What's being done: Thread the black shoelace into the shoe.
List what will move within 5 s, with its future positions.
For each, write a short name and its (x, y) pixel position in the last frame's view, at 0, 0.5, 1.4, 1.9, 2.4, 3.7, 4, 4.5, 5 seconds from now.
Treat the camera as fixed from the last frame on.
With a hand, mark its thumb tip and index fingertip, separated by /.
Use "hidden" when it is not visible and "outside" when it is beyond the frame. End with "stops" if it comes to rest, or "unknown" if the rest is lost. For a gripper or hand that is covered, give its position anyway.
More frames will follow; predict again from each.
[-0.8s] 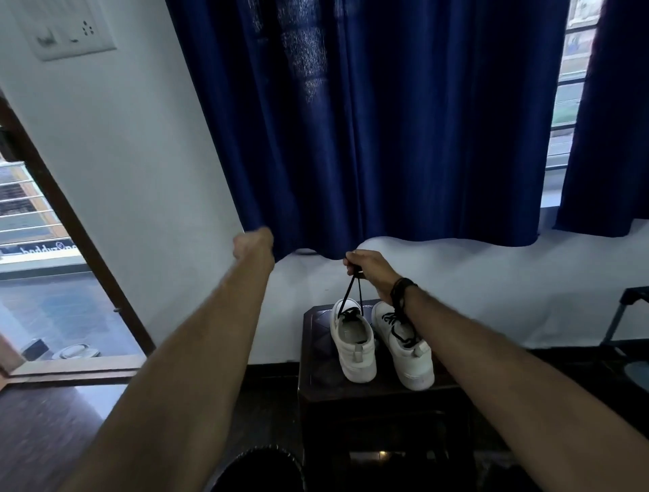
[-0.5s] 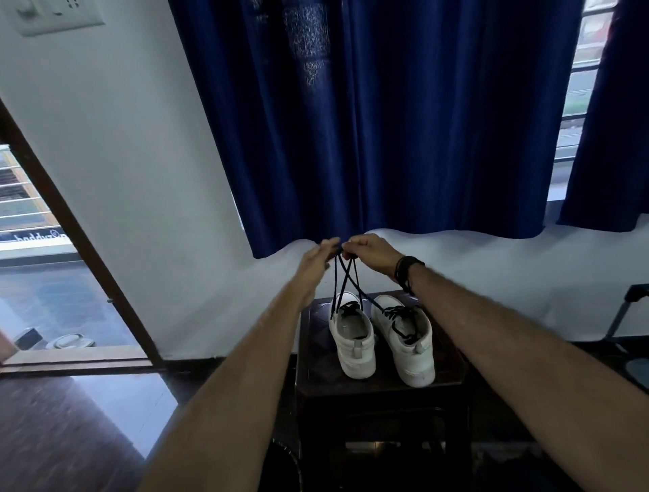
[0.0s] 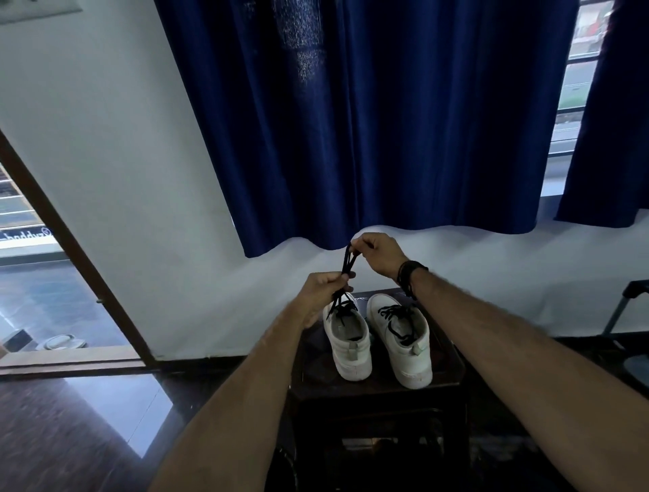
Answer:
white sneaker: (349, 339) (349, 339) (349, 339) (350, 336) (350, 338) (351, 338) (350, 336) (348, 335) (362, 309)
white sneaker: (402, 340) (402, 340) (402, 340) (402, 340) (402, 340) (402, 340) (402, 340) (388, 333) (401, 305)
black shoelace: (345, 279) (345, 286) (344, 291) (345, 308) (342, 307) (350, 317) (350, 314) (346, 312) (362, 291)
left hand: (346, 279)/(353, 278) (347, 278)/(344, 278) (352, 274)/(345, 271) (336, 323)/(336, 323) (332, 323)/(331, 322) (338, 330)/(342, 317) (365, 334)/(355, 340) (361, 353)/(357, 341) (365, 333)/(367, 328)
right hand: (355, 241)/(351, 254) (373, 287)/(376, 283) (343, 284)/(335, 294) (350, 309)/(349, 319) (331, 327)/(332, 318) (372, 308)/(368, 306) (390, 329)/(399, 313) (381, 356)/(383, 333) (396, 342)/(394, 325)

